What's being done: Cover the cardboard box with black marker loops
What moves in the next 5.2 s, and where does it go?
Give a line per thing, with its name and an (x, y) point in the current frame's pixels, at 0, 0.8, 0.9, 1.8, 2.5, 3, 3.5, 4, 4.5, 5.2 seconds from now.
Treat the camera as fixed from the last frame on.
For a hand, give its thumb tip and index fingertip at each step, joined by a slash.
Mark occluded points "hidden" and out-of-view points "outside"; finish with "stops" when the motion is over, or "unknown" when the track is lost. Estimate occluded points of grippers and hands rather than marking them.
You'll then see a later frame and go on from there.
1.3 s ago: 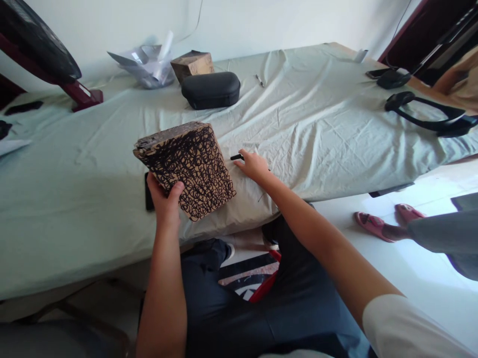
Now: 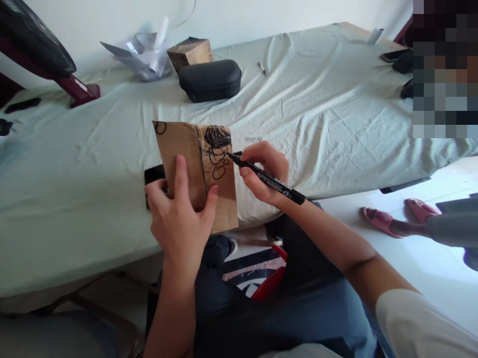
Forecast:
cardboard box with black loops: (198, 174) (213, 175) (213, 175) (210, 176) (209, 177) (180, 175) stops
black marker: (267, 179) (281, 177) (278, 176) (291, 161) (284, 156) (259, 143) (253, 152) (244, 157) (245, 159) (238, 149)
black marker cap: (238, 153) (238, 153) (238, 153) (238, 153) (238, 153) (238, 153) (238, 153) (238, 153) (227, 156) (234, 136)
left hand: (210, 190)/(173, 157) (222, 195)/(191, 161) (222, 194)/(191, 160) (222, 193)/(191, 162) (220, 194)/(191, 163) (188, 185)/(152, 160) stops
right hand: (240, 171)/(241, 165) (249, 166)/(252, 164) (248, 167)/(251, 164) (256, 143)/(263, 150) (256, 132)/(261, 136) (257, 133)/(254, 126) (258, 155)/(249, 151) (250, 158)/(242, 154) (231, 161)/(230, 157) (232, 142)/(227, 145)

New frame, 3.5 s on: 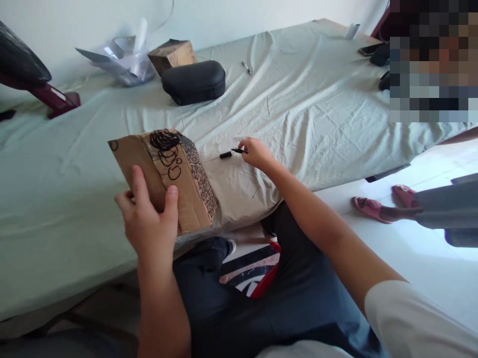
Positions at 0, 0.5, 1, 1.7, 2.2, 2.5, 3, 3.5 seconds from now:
black marker: (242, 151) (233, 156) (235, 158) (226, 150) (235, 160) (237, 159) (242, 157) (242, 161)
black marker cap: (226, 155) (226, 155) (211, 157) (215, 136) (230, 142) (229, 143) (224, 153) (222, 159)
right hand: (246, 154)/(238, 151) (239, 157)/(231, 154) (221, 162)/(219, 157) (219, 143)/(215, 146) (223, 128)/(229, 148) (225, 135)/(228, 149) (217, 155)/(225, 162) (215, 160)/(223, 169)

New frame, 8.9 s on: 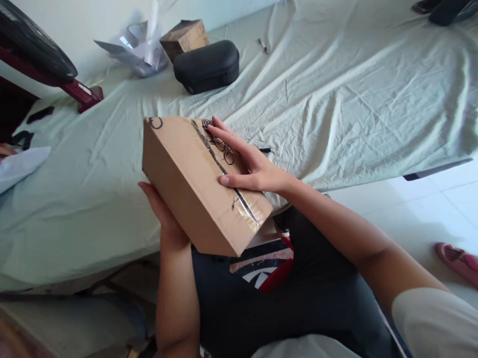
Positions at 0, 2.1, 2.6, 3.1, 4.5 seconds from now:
cardboard box with black loops: (202, 184) (196, 178) (178, 154) (180, 168) (189, 172)
right hand: (220, 190)/(198, 126) (225, 144)/(194, 159) (230, 203)/(213, 127) (228, 222)/(210, 137) (226, 218)/(211, 138)

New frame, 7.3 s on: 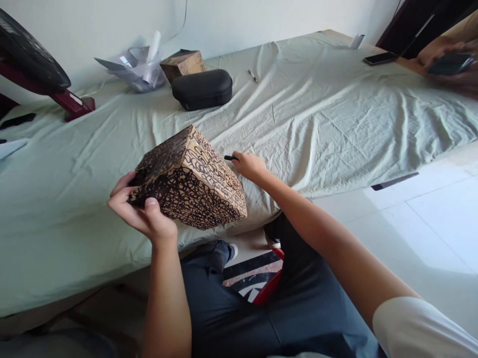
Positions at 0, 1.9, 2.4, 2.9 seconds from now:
cardboard box with black loops: (190, 179) (187, 187) (194, 184) (191, 192)
black marker: (240, 160) (226, 173) (235, 160) (230, 173)
right hand: (234, 160)/(233, 161) (224, 193)/(215, 148) (242, 179)/(220, 149) (223, 208)/(210, 157)

